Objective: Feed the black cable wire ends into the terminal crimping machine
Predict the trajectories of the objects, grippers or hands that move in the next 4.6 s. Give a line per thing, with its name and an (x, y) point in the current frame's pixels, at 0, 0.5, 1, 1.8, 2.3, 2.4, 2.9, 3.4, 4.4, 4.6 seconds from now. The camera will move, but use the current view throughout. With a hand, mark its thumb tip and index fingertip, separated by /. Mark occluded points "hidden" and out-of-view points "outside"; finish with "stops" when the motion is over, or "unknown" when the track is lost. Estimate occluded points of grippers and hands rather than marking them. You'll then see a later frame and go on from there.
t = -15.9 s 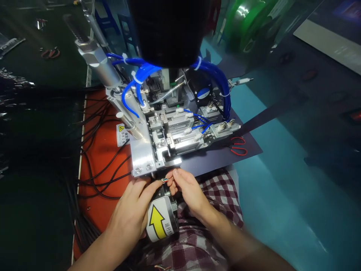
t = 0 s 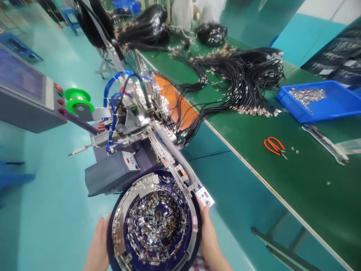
left hand: (108, 214)/(119, 208) (106, 215)/(116, 213) (107, 215)/(117, 213) (106, 215)/(115, 214) (108, 214)/(116, 214) (107, 214)/(116, 213) (109, 214)/(116, 214) (107, 214)/(117, 207) (115, 220)/(115, 207) (116, 221)/(121, 211)

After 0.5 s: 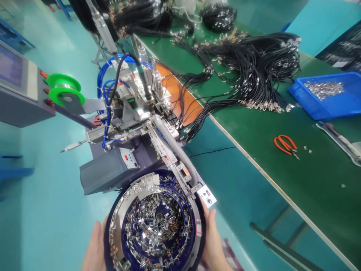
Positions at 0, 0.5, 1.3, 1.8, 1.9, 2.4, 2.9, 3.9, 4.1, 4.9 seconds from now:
left hand: (102, 218)/(114, 213) (102, 218)/(114, 214) (102, 219)/(113, 214) (103, 218)/(113, 214) (103, 217)/(113, 214) (105, 217)/(114, 215) (102, 217)/(114, 208) (111, 224)/(112, 209) (112, 226)/(118, 213) unknown

